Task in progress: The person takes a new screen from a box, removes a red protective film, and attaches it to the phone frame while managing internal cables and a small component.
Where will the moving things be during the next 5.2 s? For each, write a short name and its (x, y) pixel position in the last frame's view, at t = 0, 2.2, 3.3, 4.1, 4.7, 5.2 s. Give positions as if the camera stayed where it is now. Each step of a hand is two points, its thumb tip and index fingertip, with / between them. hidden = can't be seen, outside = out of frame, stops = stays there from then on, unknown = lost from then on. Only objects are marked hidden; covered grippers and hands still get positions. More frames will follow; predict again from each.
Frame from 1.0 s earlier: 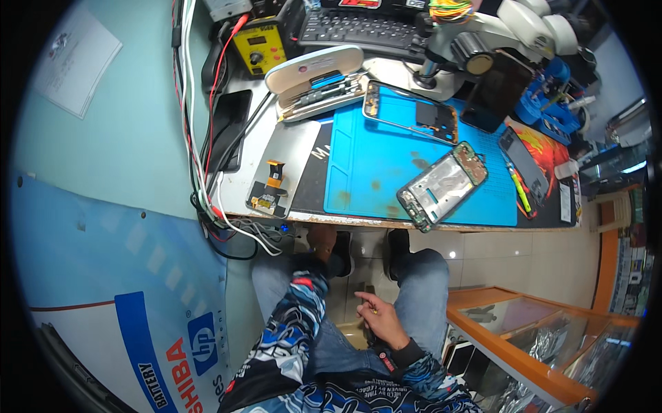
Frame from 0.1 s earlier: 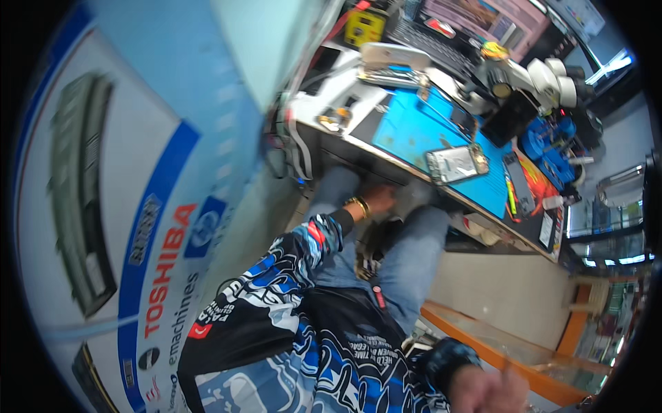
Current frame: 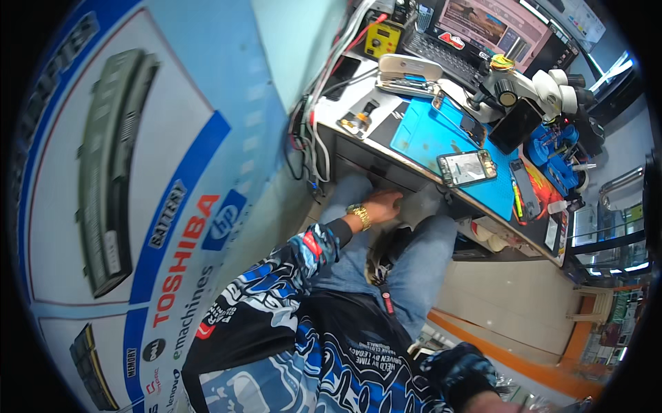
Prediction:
white and pink screen box: hidden hidden hidden hidden (514, 257) (521, 277)
desk drawer: (491, 244) (491, 244) (494, 244) (502, 270) stops
dark phone-shaped part: hidden hidden hidden (505, 269) (497, 276) (513, 286)
small yellow and black tool: hidden hidden (471, 249) (451, 298) (449, 297) hidden
left hand: (396, 206)/(399, 196) (490, 173)/(476, 172) (431, 256)/(438, 258) (494, 283)/(512, 265) (501, 255)/(512, 241) (506, 274)/(512, 269)

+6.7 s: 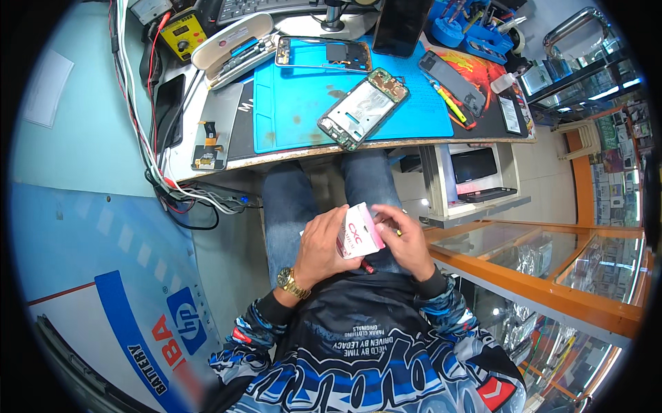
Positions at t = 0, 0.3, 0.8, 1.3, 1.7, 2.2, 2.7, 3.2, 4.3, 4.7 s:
replacement phone screen: hidden hidden hidden hidden (377, 225) (401, 219) (439, 250) (435, 268) (445, 280) (451, 282)
white and pink screen box: (348, 233) (345, 232) (346, 237) (341, 238) (345, 236) (345, 239) (397, 205) (499, 189) (301, 195) (310, 195)
green tape strip: hidden hidden hidden hidden hidden (415, 225) (454, 246) hidden hidden hidden
small yellow and black tool: (397, 231) (399, 235) (401, 241) (399, 237) (398, 234) (435, 241) (478, 249) hidden hidden hidden
left hand: (356, 255)/(346, 206) (357, 255)/(344, 205) (355, 261)/(347, 210) (356, 260)/(350, 214) (357, 257)/(358, 214) (351, 258)/(345, 211) (395, 223)/(385, 159) (493, 217)/(496, 158) (310, 205)/(296, 181) (313, 209)/(303, 179)
right hand: (381, 223)/(374, 214) (373, 237)/(371, 229) (382, 236)/(378, 229) (378, 239)/(375, 234) (382, 238)/(382, 235) (435, 211)/(431, 209) (480, 219)/(475, 215) (471, 238)/(469, 234) (460, 239)/(454, 229) (463, 244)/(460, 229)

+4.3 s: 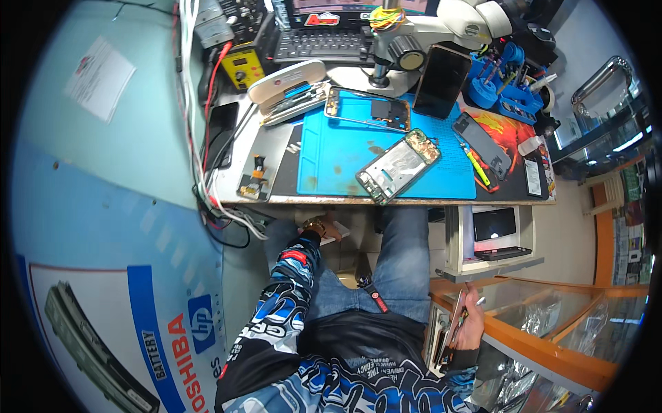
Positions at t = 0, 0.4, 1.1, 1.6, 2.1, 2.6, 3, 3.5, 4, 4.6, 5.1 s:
replacement phone screen: (451, 330) (456, 333) (461, 299) (453, 246) (427, 263) (387, 240) (338, 215) (326, 210) (327, 203) (333, 197) (358, 186)
white and pink screen box: (331, 231) (339, 233) (218, 84) (348, 7) (317, 38) (321, 48) stops
phone chassis with circuit board: (398, 166) (398, 166) (398, 166) (398, 166) (398, 166) (398, 166) (399, 167) (397, 163) (397, 163) (413, 163) (487, 146)
desk drawer: (496, 237) (494, 239) (495, 220) (497, 211) (477, 215) hidden hidden hidden hidden hidden hidden
green tape strip: hidden hidden hidden hidden (435, 257) (397, 231) (346, 206) (333, 197) (332, 189) (342, 186) (368, 182)
left hand: (338, 242)/(328, 217) (340, 246)/(335, 217) (253, 94)/(169, 59) (345, 27)/outside (312, 54)/(315, 19) (379, 250)/(381, 217) (334, 226)/(338, 208) (315, 216)/(323, 200) (314, 204)/(321, 191) (318, 198)/(322, 178) (343, 170)/(348, 162)
right hand: (471, 294)/(468, 284) (473, 299)/(474, 284) (483, 258)/(492, 243) (470, 216)/(485, 202) (452, 234)/(459, 216) (416, 197)/(416, 178) (413, 171)/(416, 150) (423, 149)/(435, 140) (418, 160)/(432, 148) (441, 155)/(451, 144) (502, 151)/(513, 153)

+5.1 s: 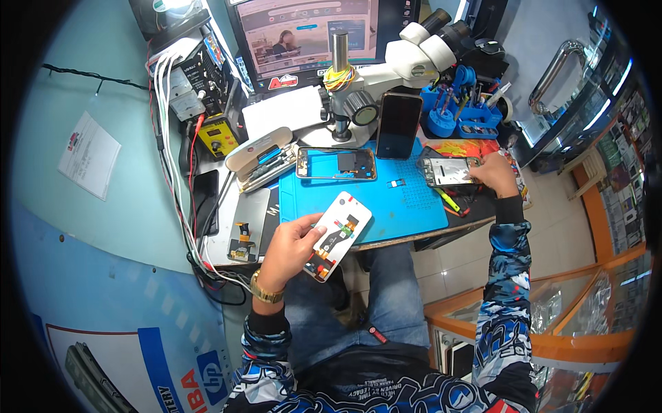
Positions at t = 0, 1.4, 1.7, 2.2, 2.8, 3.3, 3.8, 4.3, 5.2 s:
replacement phone screen: (336, 236) (341, 223) (342, 224) (341, 224) (340, 224) (342, 222) (342, 219) (337, 229) (345, 239)
left hand: (320, 225)/(323, 216) (345, 250)/(330, 201) (344, 251)/(328, 204) (345, 250)/(329, 203) (345, 246)/(339, 215) (340, 246)/(333, 218) (338, 242)/(333, 204) (336, 236)/(330, 207) (354, 266)/(333, 245)
right hand: (468, 173)/(480, 171) (378, 204)/(375, 199) (379, 205)/(373, 201) (376, 205)/(376, 201) (373, 214)/(377, 208) (475, 238)/(474, 235) (476, 222)/(476, 224) (419, 244)/(417, 231) (363, 237)/(359, 234)

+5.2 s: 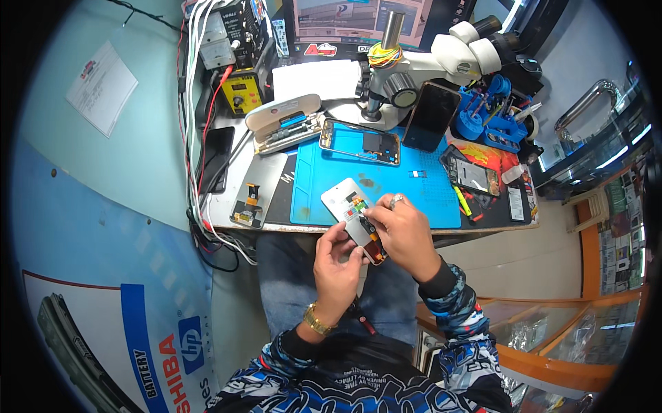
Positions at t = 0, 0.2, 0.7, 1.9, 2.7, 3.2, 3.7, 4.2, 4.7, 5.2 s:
replacement phone screen: (357, 220) (358, 220) (356, 218) (362, 221) (364, 220) (367, 221) (355, 211) (348, 206) stops
red protective film: hidden hidden hidden hidden hidden hidden (376, 237) (355, 234) stops
green tape strip: (360, 208) (361, 209) hidden (364, 204) (370, 193) (487, 220) hidden hidden hidden hidden
small yellow and black tool: hidden hidden hidden hidden hidden hidden hidden (408, 253) (392, 232) (400, 234)
left hand: (361, 250)/(343, 224) (362, 247)/(348, 234) (365, 243)/(347, 217) (371, 230)/(342, 202) (368, 230)/(341, 202) (368, 233)/(345, 204) (352, 229)/(340, 201) (335, 225)/(327, 213) (359, 256)/(341, 225) (340, 254)/(348, 250)
right hand: (376, 221)/(372, 217) (372, 224)/(369, 218) (367, 223)/(360, 213) (373, 201)/(366, 198) (378, 184)/(375, 180) (486, 230)/(489, 219) (487, 228)/(488, 223) (396, 246)/(398, 220) (387, 230)/(377, 194) (380, 232)/(368, 210)

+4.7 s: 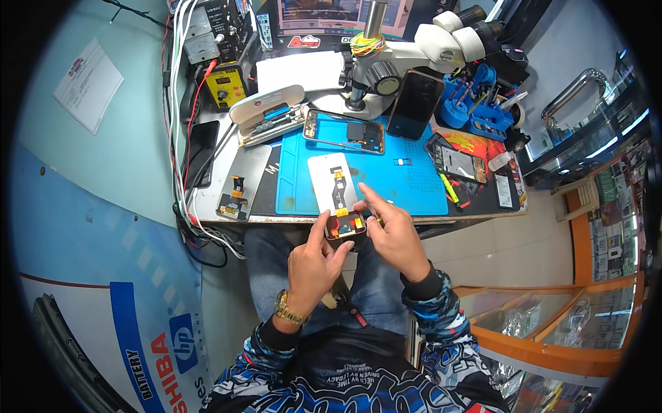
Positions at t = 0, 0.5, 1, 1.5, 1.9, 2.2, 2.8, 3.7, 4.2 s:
left hand: (347, 245)/(327, 215) (327, 244)/(336, 240) (352, 237)/(355, 226) (345, 228)/(352, 222) (346, 230)/(353, 225) (347, 227)/(353, 223) (346, 229)/(353, 226) (345, 228)/(352, 224) (324, 219)/(344, 223)
right hand: (373, 218)/(363, 183) (366, 221)/(354, 198) (371, 202)/(365, 195) (373, 207)/(371, 203) (375, 207)/(371, 202) (375, 207)/(370, 201) (376, 209)/(371, 204) (358, 215)/(366, 213) (363, 227)/(367, 225)

